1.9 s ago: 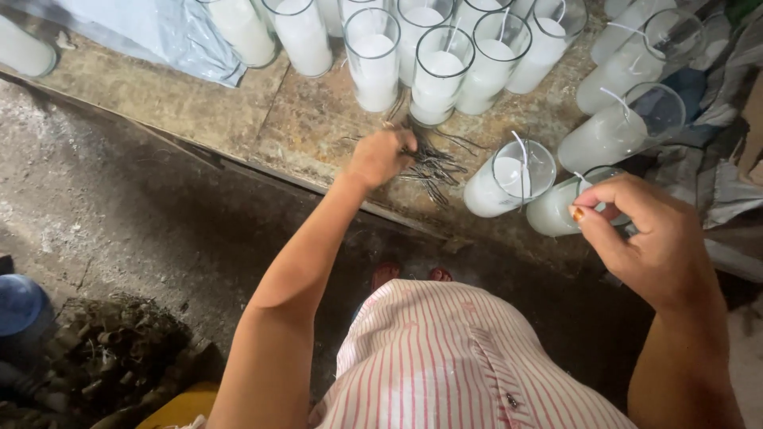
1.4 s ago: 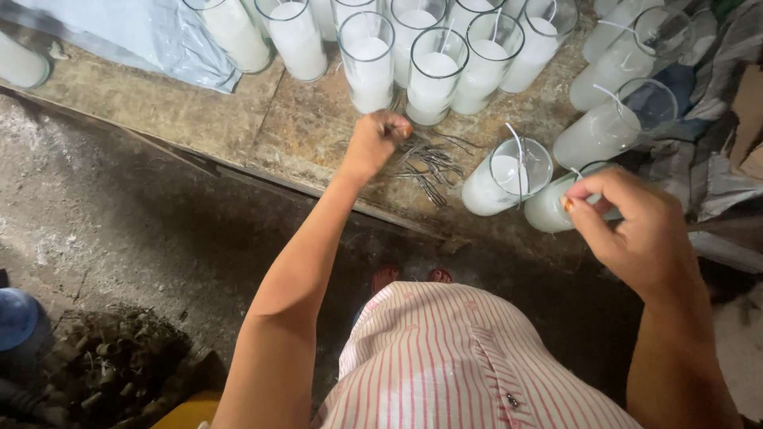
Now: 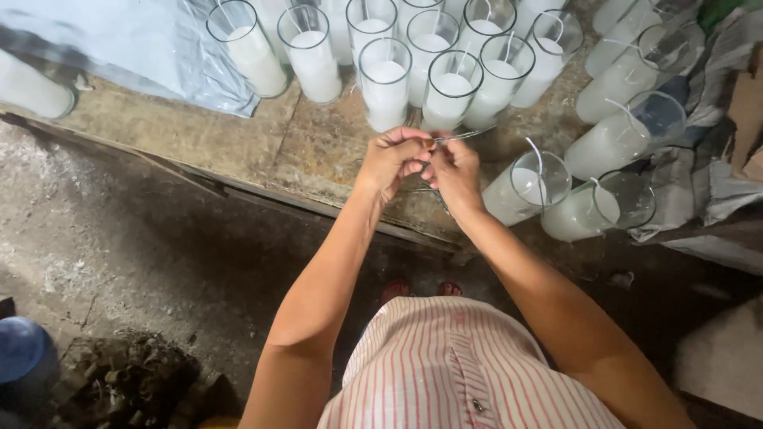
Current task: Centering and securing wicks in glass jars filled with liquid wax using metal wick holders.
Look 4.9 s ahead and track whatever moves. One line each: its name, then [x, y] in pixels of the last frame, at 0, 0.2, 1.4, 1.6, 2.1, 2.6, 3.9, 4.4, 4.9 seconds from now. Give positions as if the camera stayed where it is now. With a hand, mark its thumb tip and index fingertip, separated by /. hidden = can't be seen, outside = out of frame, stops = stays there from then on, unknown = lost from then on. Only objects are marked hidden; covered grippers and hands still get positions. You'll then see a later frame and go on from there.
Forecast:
metal wire wick holder: [455, 137] [453, 127] [536, 139] [537, 141] [542, 147] [544, 152] [536, 173] stops
left hand: [426, 148]/[428, 136] [424, 139]/[426, 127] [501, 155]/[500, 147] [503, 159]/[502, 151] [512, 164]/[524, 150] [519, 159]/[529, 153] [504, 179]/[517, 174] [379, 170]/[389, 158] [398, 168]/[398, 162]
right hand: [436, 149]/[429, 140] [432, 147]/[426, 147] [545, 158]/[541, 153] [546, 158]/[541, 154] [542, 158]/[539, 154] [567, 134]/[574, 126] [553, 142]/[545, 131] [668, 175]/[662, 163] [710, 254]/[695, 248]

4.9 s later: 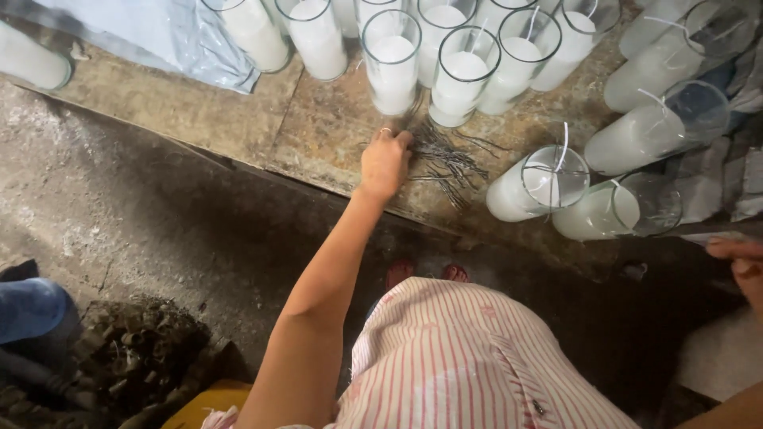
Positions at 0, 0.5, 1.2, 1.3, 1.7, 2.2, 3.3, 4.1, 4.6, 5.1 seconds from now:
metal wire wick holder: hidden [419, 138] [561, 211] [595, 224] [665, 227] [640, 192] [618, 175] [646, 176] [670, 185] [648, 204]
metal wire wick holder: hidden hidden [569, 222] [603, 228] outside [698, 200] [629, 185] [659, 188] [698, 208] [710, 210]
left hand: [405, 152]/[406, 145] [410, 139]/[420, 139] [547, 214]/[560, 207] [596, 232]/[597, 224] [632, 238]/[619, 249] [598, 211]/[603, 227] [589, 206]/[600, 209] [619, 201]/[631, 206] [639, 206]/[644, 218] [634, 217]/[628, 225]
right hand: [736, 259]/[720, 252] [686, 275]/[664, 268] [552, 219]/[549, 206] [591, 228]/[579, 225] outside [690, 190]/[684, 188] [614, 186]/[606, 181] [643, 188]/[636, 190] [687, 204]/[680, 193] [692, 199]/[688, 201]

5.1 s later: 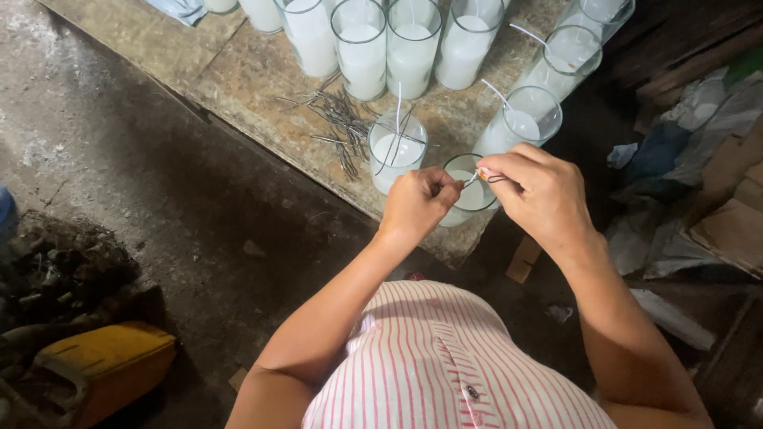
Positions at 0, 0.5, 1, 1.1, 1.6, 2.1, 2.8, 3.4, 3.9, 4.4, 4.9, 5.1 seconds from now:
metal wire wick holder: [472, 179] [461, 186] [459, 189] [459, 187] [461, 182] [465, 173] [466, 169] [478, 179] [480, 178] [469, 174] stops
metal wire wick holder: [496, 179] [515, 170] [487, 186] [482, 185] [476, 185] [474, 193] [470, 183] [479, 190] [481, 196] [472, 183] stops
left hand: [458, 188]/[456, 196] [444, 191]/[449, 186] [459, 191]/[453, 187] [457, 192]/[451, 189] [483, 197]/[480, 179] [445, 170]/[448, 169] [454, 172]/[460, 157] [475, 178]/[477, 179] [476, 174]/[481, 174] [457, 166]/[466, 152] [434, 176]/[446, 167] [434, 185]/[440, 182]
right hand: [485, 167]/[479, 167] [503, 164]/[494, 154] [488, 184]/[487, 183] [484, 182]/[484, 183] [485, 200]/[478, 192] [499, 206]/[491, 200] [500, 198]/[492, 195] [495, 192]/[492, 192] [493, 198]/[491, 200] [504, 173]/[501, 167] [505, 160]/[500, 164] [515, 164]/[506, 169]

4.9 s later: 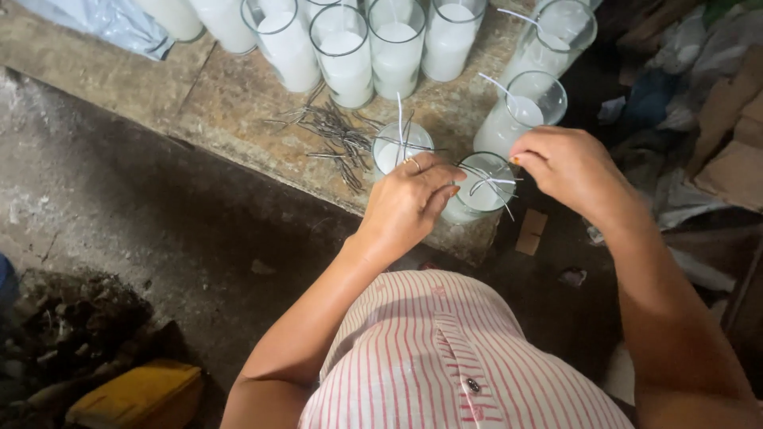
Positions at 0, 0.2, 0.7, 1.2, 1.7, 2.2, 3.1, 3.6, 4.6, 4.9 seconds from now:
metal wire wick holder: [484, 180] [484, 180] [476, 183] [478, 187] [471, 192] [469, 193] [477, 189] stops
metal wire wick holder: [492, 188] [492, 188] [492, 188] [492, 188] [485, 194] [481, 193] stops
left hand: [452, 187]/[462, 176] [452, 195]/[457, 190] [455, 203]/[453, 192] [460, 205]/[456, 192] [468, 199]/[463, 195] [468, 200]/[461, 202] [440, 189]/[443, 184] [287, 149]/[294, 158] [318, 108]/[326, 107] [307, 75]/[313, 77]
right hand: [519, 155]/[514, 160] [530, 157]/[520, 163] [526, 163]/[519, 161] [531, 161]/[524, 149] [484, 195]/[494, 187] [485, 191]/[490, 189] [522, 177]/[517, 175] [613, 215]/[613, 210] [579, 238]/[578, 235] [591, 219]/[587, 216]

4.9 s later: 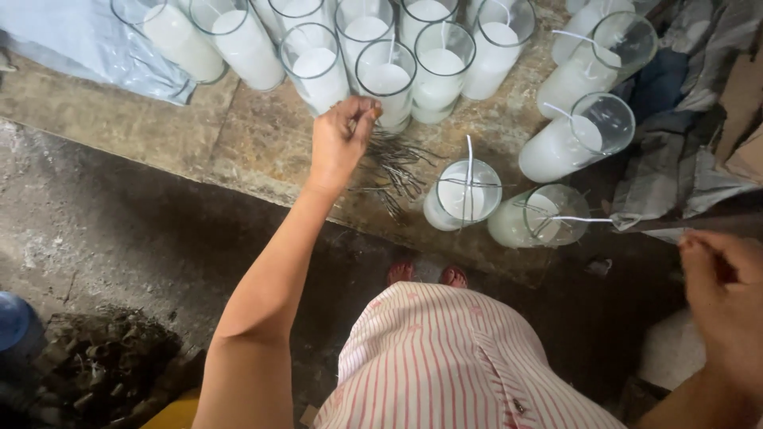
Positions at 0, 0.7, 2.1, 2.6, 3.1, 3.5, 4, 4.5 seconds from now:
metal wire wick holder: [372, 122] [490, 38] [537, 94] [544, 82] [567, 80] [590, 107] [608, 113] [594, 112]
metal wire wick holder: hidden [508, 70] [706, 34] [675, 47] [638, 68] [628, 75] [676, 58] [663, 79]
metal wire wick holder: hidden hidden [737, 85] [728, 95] [692, 109] [679, 113] [723, 114] [717, 131]
left hand: [369, 113]/[375, 114] outside/[486, 6] [549, 54]/[555, 58] [548, 76]/[567, 64] [568, 76]/[592, 63] [590, 78]/[615, 68] [616, 73]/[630, 82] [600, 83]/[598, 87]
right hand: [691, 241]/[684, 237] [547, 73]/[554, 15] [704, 35]/[706, 37] [708, 46]/[701, 56] [657, 69]/[659, 71] [645, 71]/[634, 76] [707, 63]/[700, 70] [706, 83]/[692, 91]

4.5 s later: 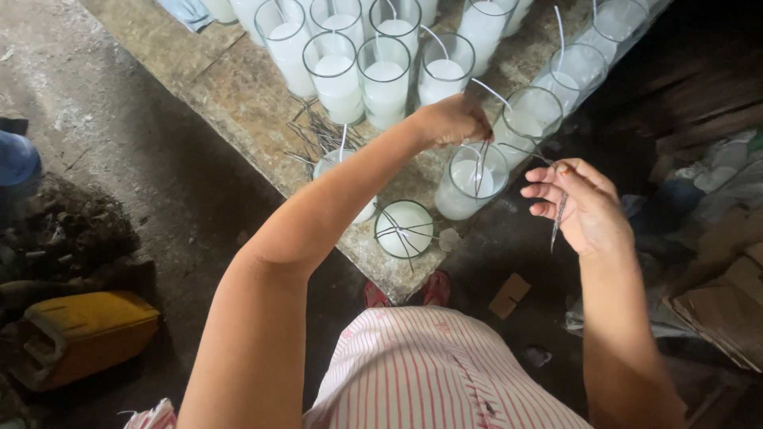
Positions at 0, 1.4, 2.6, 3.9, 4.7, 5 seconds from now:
metal wire wick holder: [522, 150] [461, 142] [484, 165] [476, 166] stops
metal wire wick holder: [559, 217] hidden hidden [532, 215] [509, 79] [523, 82]
metal wire wick holder: hidden hidden hidden [305, 157] [322, 73] [446, 73]
left hand: [483, 137]/[489, 144] [439, 137]/[447, 135] [464, 159]/[470, 157] [294, 162]/[299, 148] [323, 78]/[322, 77] [438, 78]/[440, 83]
right hand: [560, 170]/[552, 174] [495, 147]/[490, 144] [511, 172]/[498, 159] [549, 218]/[536, 232] [493, 87]/[497, 76] [509, 89]/[515, 96]

